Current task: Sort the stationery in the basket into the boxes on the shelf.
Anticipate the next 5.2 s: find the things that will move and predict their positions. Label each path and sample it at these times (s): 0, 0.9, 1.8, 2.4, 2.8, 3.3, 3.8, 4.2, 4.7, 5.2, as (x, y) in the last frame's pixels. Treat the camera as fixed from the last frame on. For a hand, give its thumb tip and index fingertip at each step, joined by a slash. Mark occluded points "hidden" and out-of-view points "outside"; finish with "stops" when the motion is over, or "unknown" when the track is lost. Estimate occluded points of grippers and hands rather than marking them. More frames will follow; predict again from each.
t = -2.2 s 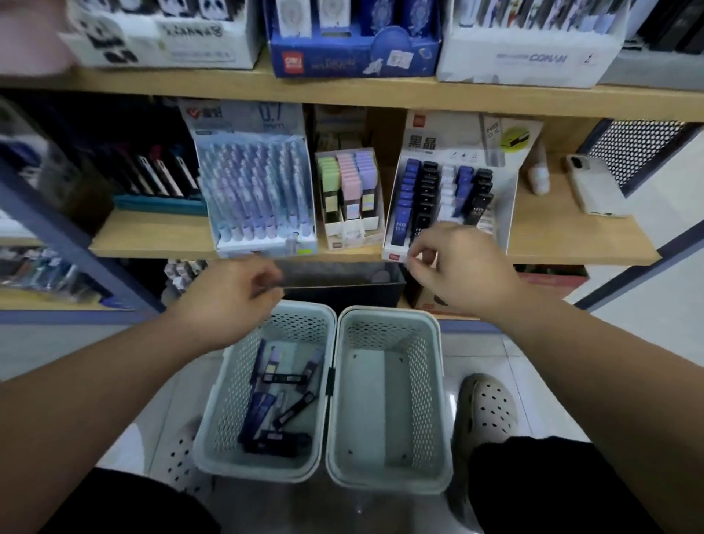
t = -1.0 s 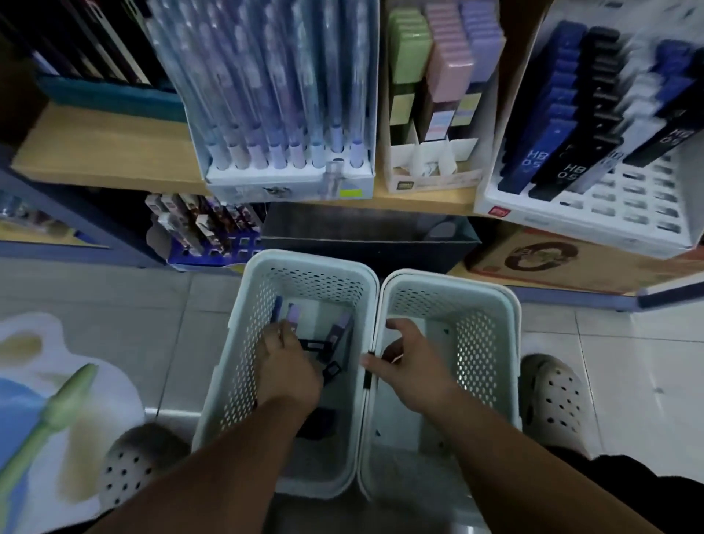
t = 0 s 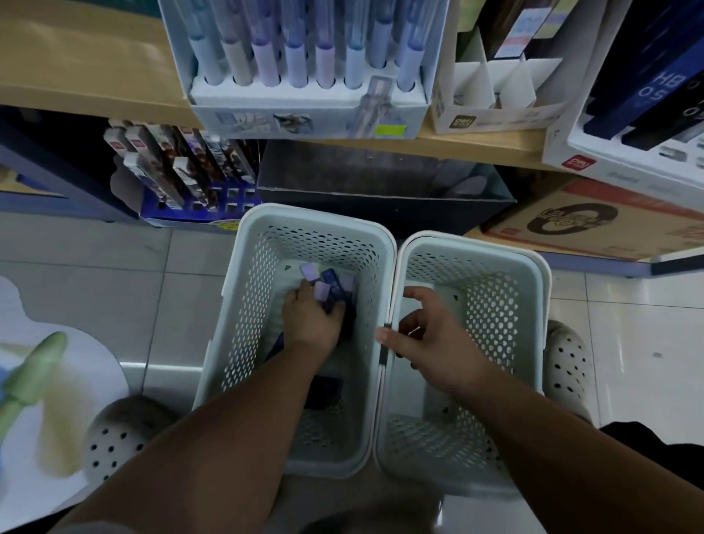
blue HB lead case: (333, 286) (344, 289) (346, 293) (342, 295) (321, 305) (167, 342) (172, 348) (182, 356) (180, 355) (189, 356)
clear white lead case: hidden hidden hidden hidden (327, 325) (186, 358) (186, 363) (194, 374) (195, 372) (201, 375)
bunch of dark lead cases: (322, 392) (322, 392) (322, 392) (322, 392) (322, 392) (322, 392) (291, 390) (280, 391) (277, 386) (273, 393)
left hand: (338, 301)/(308, 285) (348, 297)/(336, 291) (354, 309)/(352, 303) (351, 306)/(352, 306) (339, 309)/(345, 305) (185, 339)/(198, 331) (187, 346)/(196, 340) (198, 350)/(202, 346) (197, 349)/(200, 345) (201, 350)/(210, 346)
right hand: (376, 329)/(400, 288) (376, 328)/(399, 287) (377, 327)/(401, 288) (377, 329)/(399, 288) (377, 328)/(403, 288) (308, 350)/(309, 344) (308, 382)/(312, 361) (281, 405)/(303, 382) (282, 401)/(295, 384) (272, 402)/(280, 378)

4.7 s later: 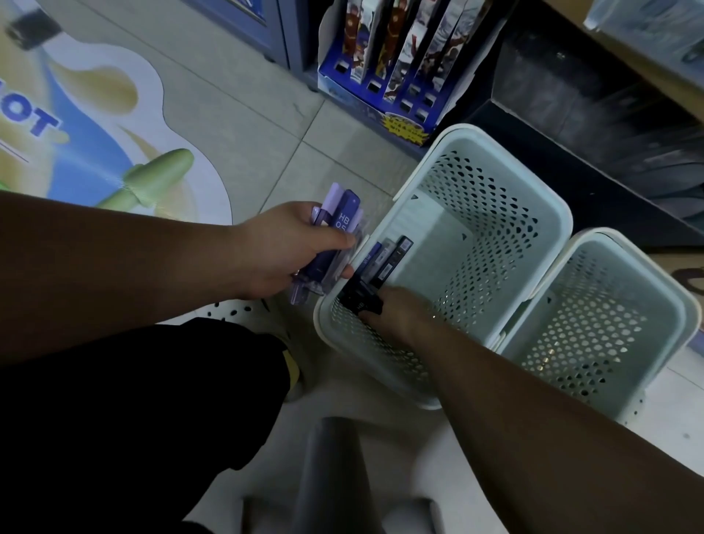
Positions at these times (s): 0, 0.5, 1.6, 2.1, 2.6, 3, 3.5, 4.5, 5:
blue HB lead case: hidden hidden (459, 310) outside outside outside outside outside outside
blue HB lead case: (332, 233) (335, 237) (397, 210) outside hidden outside outside outside outside
clear white lead case: (342, 255) (341, 260) (405, 241) outside hidden outside outside outside outside
bunch of dark lead cases: (361, 298) (357, 303) (473, 275) hidden hidden outside hidden hidden hidden
left hand: (353, 235)/(356, 233) (354, 238)/(357, 237) (397, 251)/(431, 231) outside unknown
right hand: (359, 313)/(369, 304) (354, 310)/(359, 292) (448, 277)/(435, 272) outside unknown

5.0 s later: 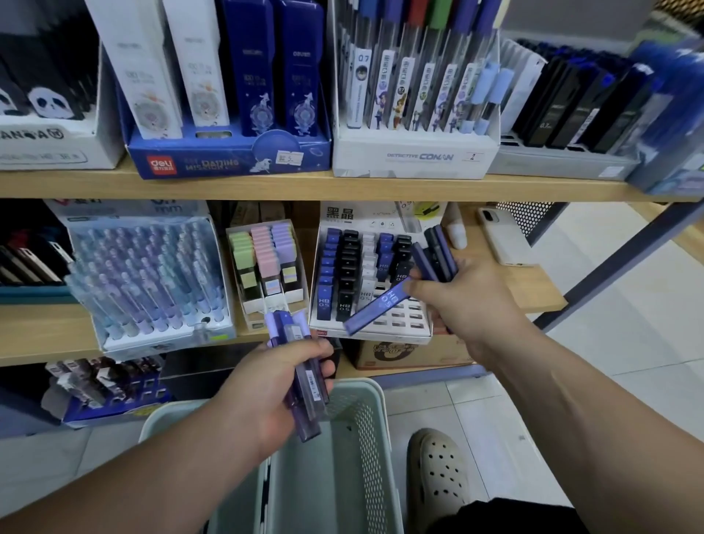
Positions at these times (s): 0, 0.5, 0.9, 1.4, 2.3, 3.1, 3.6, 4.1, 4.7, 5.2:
blue HB lead case: (377, 307) (394, 261) (389, 267) (386, 272) (380, 274) hidden hidden hidden hidden hidden
blue HB lead case: (425, 264) hidden hidden hidden (359, 340) (322, 308) (398, 272) (389, 277) (384, 279) hidden
blue HB lead case: (289, 352) (282, 357) (281, 350) (277, 348) (272, 330) (247, 330) (279, 353) (281, 360) (284, 353) (309, 351)
clear white lead case: (308, 374) (296, 374) (296, 371) (293, 370) (290, 364) (271, 350) (297, 376) (299, 380) (301, 375) (323, 382)
bunch of dark lead cases: (439, 259) (423, 229) (408, 239) (399, 247) (344, 305) (387, 289) (447, 230) (416, 248) (414, 243) (363, 295)
left hand: (331, 346)/(331, 340) (309, 342)/(324, 337) (311, 336)/(321, 335) (307, 335)/(316, 334) (321, 320)/(313, 303) (288, 304)/(275, 297) (326, 333)/(325, 337) (308, 340)/(321, 340) (312, 332)/(322, 336) (343, 330)/(358, 336)
right hand: (406, 286)/(415, 280) (414, 243)/(423, 247) (408, 248)/(412, 248) (400, 261)/(401, 258) (314, 359)/(321, 343) (353, 318)/(361, 295) (417, 248)/(424, 241) (403, 262)/(406, 254) (391, 257)/(402, 265) (324, 311)/(334, 306)

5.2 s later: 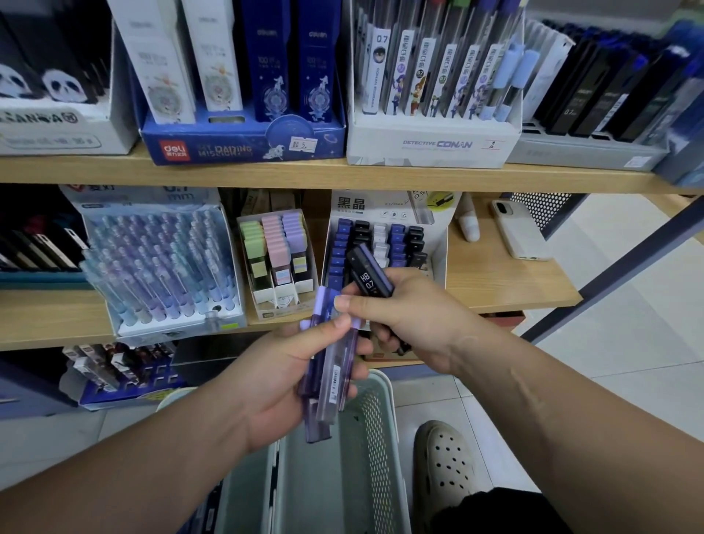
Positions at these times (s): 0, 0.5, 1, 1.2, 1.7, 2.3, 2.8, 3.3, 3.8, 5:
blue HB lead case: (320, 341) (319, 345) (290, 336) (272, 336) (231, 329) (212, 331) (199, 331) (240, 325) (281, 354) (248, 346)
purple-capped lead case: (347, 358) (347, 364) (342, 303) (329, 296) (314, 262) (301, 258) (300, 261) hidden hidden hidden
purple-capped lead case: hidden hidden (281, 327) (261, 325) (223, 325) (209, 326) (199, 325) (239, 318) (281, 331) (309, 253)
clear white lead case: (334, 372) (327, 378) (305, 365) (289, 362) (253, 353) (234, 356) (223, 354) (265, 344) (293, 378) (255, 374)
bunch of dark lead cases: (375, 286) (377, 294) (386, 268) (380, 263) (352, 226) (313, 229) (312, 221) (297, 258) (312, 268) (333, 220)
left hand: (355, 321)/(370, 327) (353, 334)/(367, 338) (322, 321)/(339, 317) (302, 316)/(315, 313) (260, 308)/(270, 313) (239, 311)/(252, 315) (228, 309)/(242, 314) (265, 313)/(277, 309) (312, 348)/(323, 341) (269, 347)/(279, 339)
right hand: (336, 301)/(345, 297) (344, 313)/(352, 311) (351, 269)/(359, 267) (346, 263)/(348, 262) (334, 249)/(345, 245) (313, 239)/(312, 230) (311, 233)/(313, 222) (266, 278)/(280, 279) (281, 306)/(288, 293) (315, 230)/(322, 227)

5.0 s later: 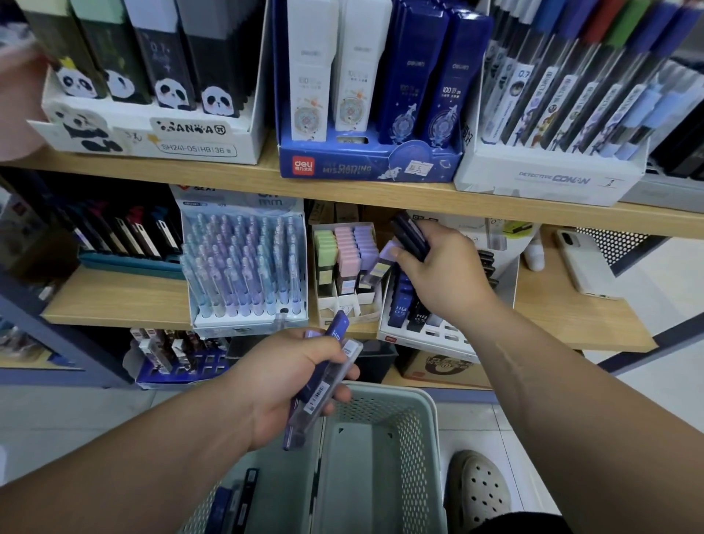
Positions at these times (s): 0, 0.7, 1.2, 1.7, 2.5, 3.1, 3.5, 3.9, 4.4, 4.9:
blue HB lead case: (324, 355) (308, 346) (342, 345) (435, 299) (468, 302) stops
purple-capped lead case: (380, 268) (368, 273) (370, 280) (373, 287) stops
purple-capped lead case: (300, 396) (292, 389) (321, 395) (351, 406) (361, 399) (357, 399) (365, 384) (359, 388) (354, 383) (358, 372)
clear white lead case: (327, 383) (319, 372) (353, 363) (378, 384) (380, 370) (384, 355) (412, 341) (448, 314) stops
bunch of dark lead cases: (411, 238) (388, 241) (383, 274) (508, 263) (492, 276) (503, 260) (468, 287) (501, 258) (480, 274) (472, 282)
left hand: (342, 357)/(350, 350) (333, 339)/(339, 339) (371, 331)/(373, 337) (400, 363)/(401, 353) (390, 341)/(397, 338) (387, 339)/(403, 333) (417, 353)/(411, 327) (383, 334)/(399, 341) (362, 331)/(376, 343) (369, 320)/(385, 321)
right hand: (391, 246)/(400, 244) (376, 252)/(385, 252) (350, 294)/(362, 296) (467, 275)/(477, 268) (485, 288)/(488, 280) (479, 274)/(484, 275) (434, 306)/(441, 311) (472, 285)/(477, 279) (465, 287)/(468, 287) (459, 295)/(459, 289)

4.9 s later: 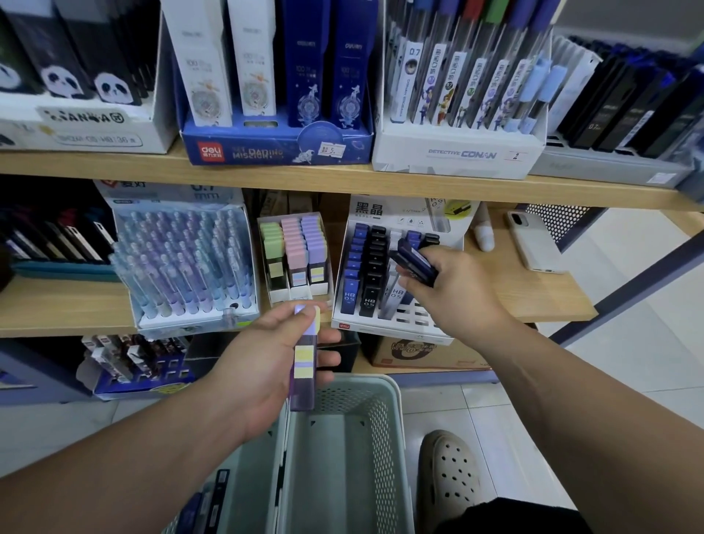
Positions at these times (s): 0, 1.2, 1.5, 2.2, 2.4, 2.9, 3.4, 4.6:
purple-capped lead case: (305, 359) (304, 287) (317, 276) (322, 276) (326, 275) (333, 280) (333, 280) hidden
bunch of dark lead cases: (415, 263) (418, 250) (434, 246) (453, 273) (462, 278) (464, 309) (500, 344) (531, 324)
black HB lead case: hidden hidden hidden hidden hidden (461, 307) (495, 344) (440, 284)
left hand: (312, 307)/(328, 307) (294, 269)/(296, 270) (308, 254)/(313, 253) (321, 257)/(312, 246) (334, 253)/(326, 243) (452, 283)/(445, 279) (492, 329)/(472, 299) (428, 264)/(436, 258)
right hand: (403, 277)/(404, 271) (400, 267)/(406, 268) (409, 262)/(419, 264) (436, 238)/(418, 267) (449, 230)/(423, 270) (445, 268)/(442, 301) (472, 299)/(469, 322) (508, 291)/(511, 304)

